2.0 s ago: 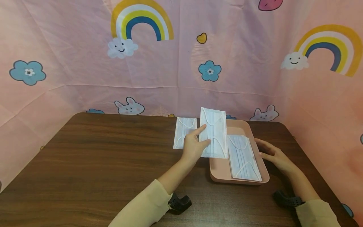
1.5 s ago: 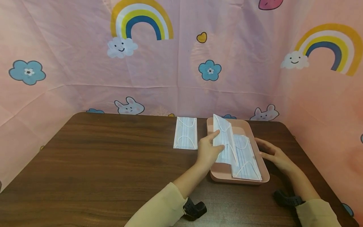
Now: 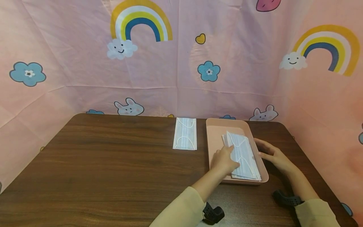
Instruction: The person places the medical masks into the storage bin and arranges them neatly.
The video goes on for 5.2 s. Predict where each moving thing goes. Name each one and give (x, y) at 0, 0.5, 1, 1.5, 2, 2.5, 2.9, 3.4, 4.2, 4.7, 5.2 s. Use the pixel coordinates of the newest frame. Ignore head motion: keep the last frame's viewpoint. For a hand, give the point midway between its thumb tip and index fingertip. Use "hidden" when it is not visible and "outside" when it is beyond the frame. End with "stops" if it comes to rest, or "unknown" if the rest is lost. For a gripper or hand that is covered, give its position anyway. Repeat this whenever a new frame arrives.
left hand: (230, 155) (232, 157) (233, 157) (232, 153) (229, 144) (209, 131) (191, 122) (175, 119) (172, 127) (175, 129) (174, 130)

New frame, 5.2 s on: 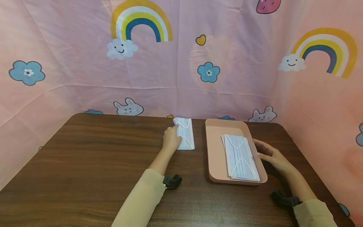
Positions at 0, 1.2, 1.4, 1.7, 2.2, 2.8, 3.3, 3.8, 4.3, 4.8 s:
light blue medical mask: (184, 134) (186, 133) (186, 131) (187, 127) (191, 124) (206, 128) (218, 135) (233, 143) (237, 152) (240, 156)
left hand: (173, 131) (175, 131) (175, 130) (176, 128) (181, 124) (195, 127) (207, 135) (222, 141) (226, 148) (229, 153)

